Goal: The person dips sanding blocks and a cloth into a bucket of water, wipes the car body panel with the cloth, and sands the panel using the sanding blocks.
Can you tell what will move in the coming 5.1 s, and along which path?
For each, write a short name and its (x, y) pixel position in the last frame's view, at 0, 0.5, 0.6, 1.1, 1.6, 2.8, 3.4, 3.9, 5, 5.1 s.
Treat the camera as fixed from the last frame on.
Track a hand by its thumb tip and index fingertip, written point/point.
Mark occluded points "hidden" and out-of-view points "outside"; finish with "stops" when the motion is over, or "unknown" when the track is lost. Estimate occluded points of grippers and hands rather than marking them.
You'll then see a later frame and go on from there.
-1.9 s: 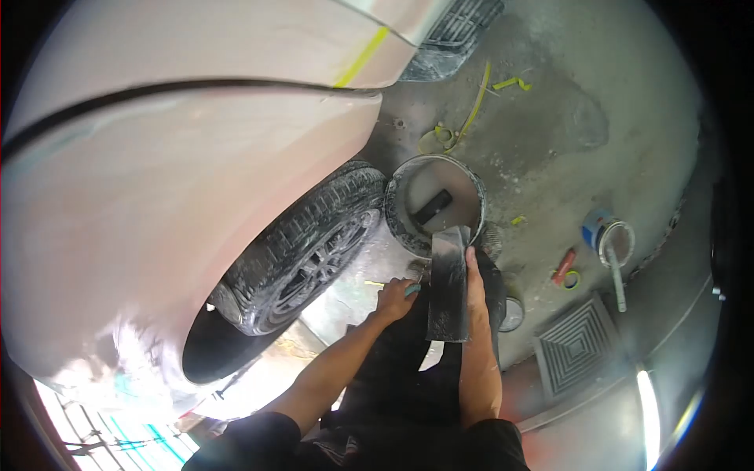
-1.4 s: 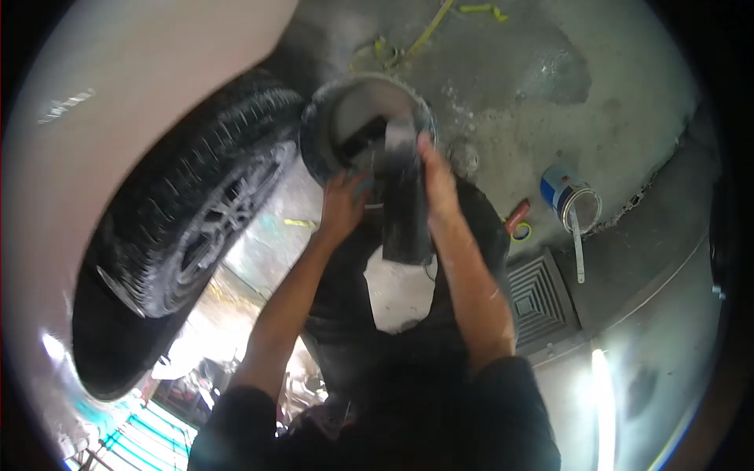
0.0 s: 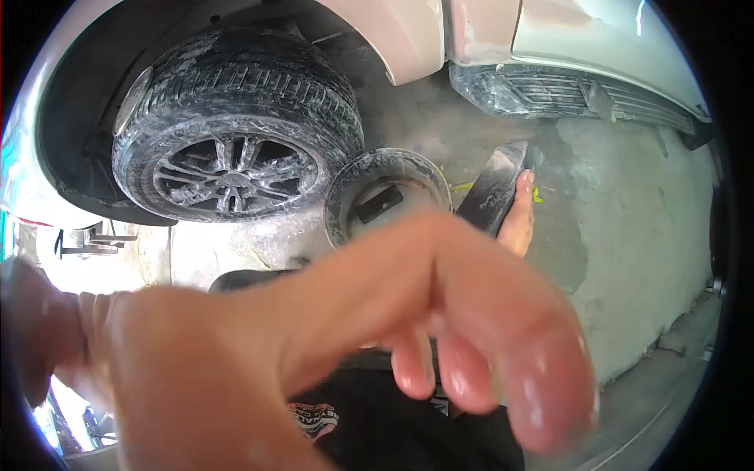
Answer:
long sanding block wrapped in black sandpaper: (489, 198) (455, 220) (445, 194) (442, 159) (440, 172) (456, 195) (468, 184) (453, 185) (377, 83) (383, 83)
light blue cloth: hidden (379, 297) (379, 297) hidden hidden hidden hidden hidden (462, 13) (466, 19)
left hand: (271, 336)/(380, 355) (136, 278)/(251, 120) (239, 153)/(276, 63) (309, 54)/(381, 29) (386, 84)/(420, 87) (355, 214)/(355, 197) (403, 244)/(401, 238) (396, 211)/(392, 206) outside outside
right hand: (530, 173)/(508, 166) (524, 178)/(502, 163) (514, 160)/(489, 145) (489, 149)/(463, 136) (487, 167)/(464, 150) (503, 185)/(482, 168) (512, 174)/(488, 160) (505, 177)/(484, 164) (405, 72)/(416, 83) (410, 74)/(425, 86)

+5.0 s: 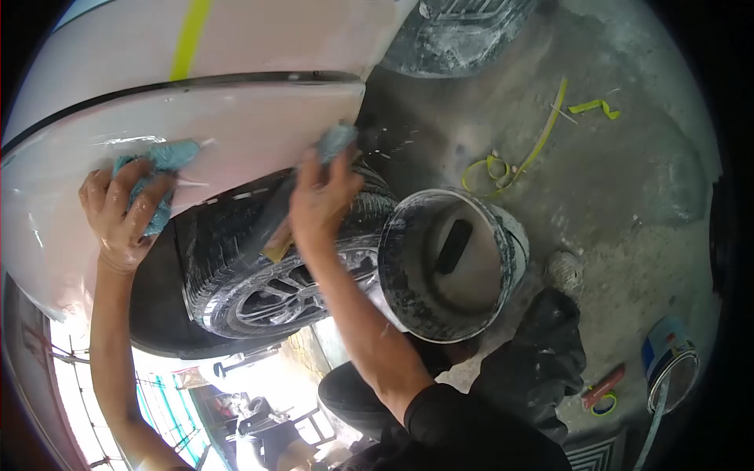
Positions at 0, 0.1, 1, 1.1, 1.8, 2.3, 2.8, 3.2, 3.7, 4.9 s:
long sanding block wrapped in black sandpaper: (295, 194) (294, 194) (328, 174) (310, 186) (328, 174) (345, 186) (326, 173) (325, 173) (332, 178) (351, 180)
right hand: (306, 158)/(343, 140) (308, 159)/(349, 139) (344, 125)/(358, 119) (326, 142)/(357, 129) (349, 120)/(367, 115) (373, 138)/(367, 139) (345, 122)/(369, 119) (340, 128)/(363, 118) (358, 132)/(366, 127) (375, 135)/(367, 135)

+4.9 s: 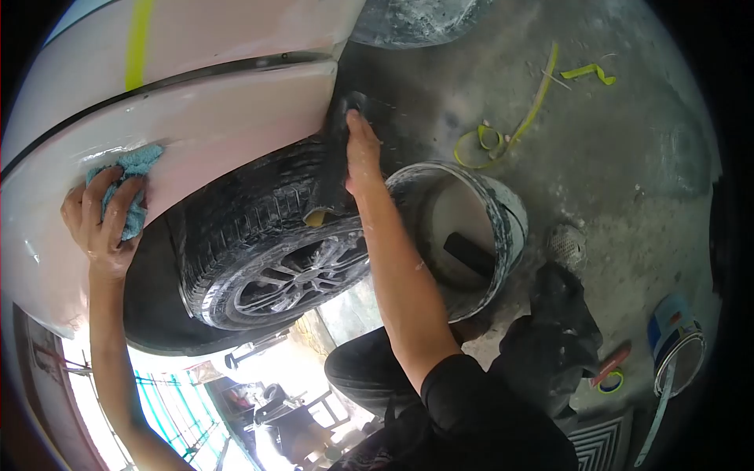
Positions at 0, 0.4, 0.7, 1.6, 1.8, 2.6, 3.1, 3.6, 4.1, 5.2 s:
long sanding block wrapped in black sandpaper: (333, 161) (315, 146) (315, 151) (254, 182) (288, 169) (303, 165) (328, 159) (299, 168) (317, 158) (233, 198)
right hand: (353, 113)/(346, 113) (334, 102)/(329, 99) (329, 102)/(330, 101) (262, 149)/(307, 115) (304, 122)/(341, 108) (308, 119)/(335, 104) (342, 112)/(336, 113) (315, 120)/(331, 109) (335, 110)/(340, 106) (228, 171)/(275, 126)

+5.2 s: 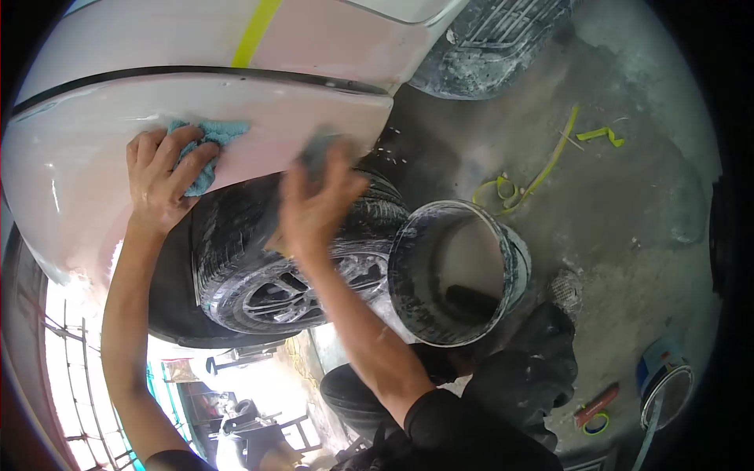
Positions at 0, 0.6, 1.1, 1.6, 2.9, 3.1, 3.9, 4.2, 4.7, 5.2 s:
long sanding block wrapped in black sandpaper: (292, 192) (319, 189) (338, 179) (365, 177) (496, 188) (504, 198) (484, 197) (442, 215) (477, 198) (367, 209)
light blue cloth: (203, 148) (213, 146) (212, 149) (213, 145) (418, 191) hidden hidden hidden hidden hidden
left hand: (204, 166)/(206, 141) (206, 164)/(210, 142) (205, 163)/(211, 143) (207, 162)/(212, 142) (417, 202)/(423, 190) (444, 274)/(439, 256) (432, 243)/(431, 234) (256, 224)/(273, 175) (359, 162)/(387, 133) (290, 195)/(329, 155)
right hand: (294, 167)/(343, 140) (333, 157)/(370, 139) (355, 137)/(389, 122) (385, 132)/(375, 132) (558, 137)/(516, 129) (565, 153)/(530, 144) (538, 143)/(511, 140) (488, 160)/(456, 162) (528, 148)/(501, 148) (393, 164)/(386, 167)

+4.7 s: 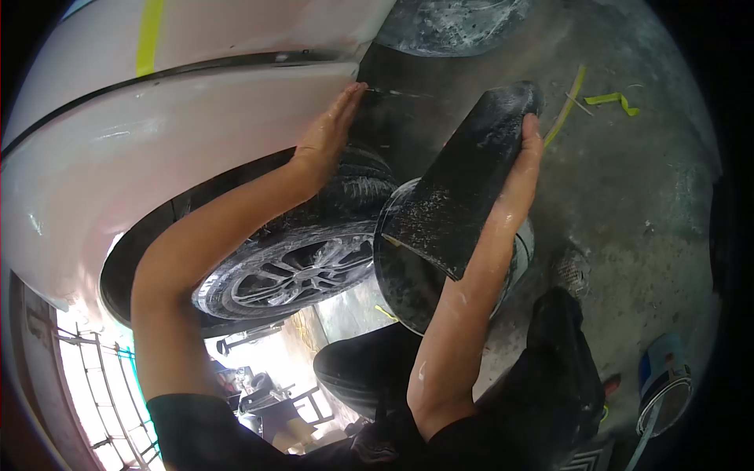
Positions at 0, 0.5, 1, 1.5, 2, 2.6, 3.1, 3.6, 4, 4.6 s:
long sanding block wrapped in black sandpaper: (467, 180) (339, 194) (323, 162) (307, 170) (344, 161) (316, 165) (294, 164) (362, 153) (411, 179) (435, 112)
left hand: (327, 139)/(357, 103) (247, 190)/(281, 141) (174, 217)/(162, 170) (180, 217)/(163, 168) (178, 217)/(162, 167) (176, 218)/(162, 167) (165, 222)/(161, 168) (179, 215)/(162, 164) (328, 156)/(349, 117) (345, 292)/(335, 269)
right hand: (531, 118)/(496, 116) (363, 140)/(359, 141) (346, 113)/(357, 110) (327, 126)/(346, 117) (370, 115)/(361, 115) (339, 115)/(355, 106) (310, 118)/(352, 98) (366, 106)/(347, 108) (442, 127)/(400, 131) (467, 66)/(428, 61)

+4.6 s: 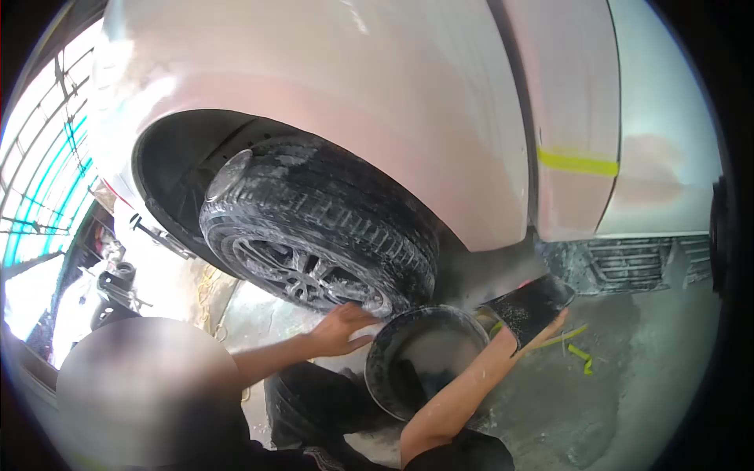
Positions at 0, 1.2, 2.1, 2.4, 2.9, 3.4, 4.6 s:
long sanding block wrapped in black sandpaper: (530, 307) (449, 341) (556, 408) (551, 391) (529, 440) (514, 457) (562, 430)
left hand: (370, 339)/(379, 319) (388, 424)/(390, 419) outside outside (405, 460)/(407, 460) (438, 389)/(433, 385) (457, 385)/(460, 379)
right hand: (564, 308)/(553, 284) (496, 344)/(484, 328) (617, 387)/(582, 377) (607, 366)/(583, 360) (599, 414)/(570, 395) (591, 428)/(557, 408) (602, 442)/(577, 424)

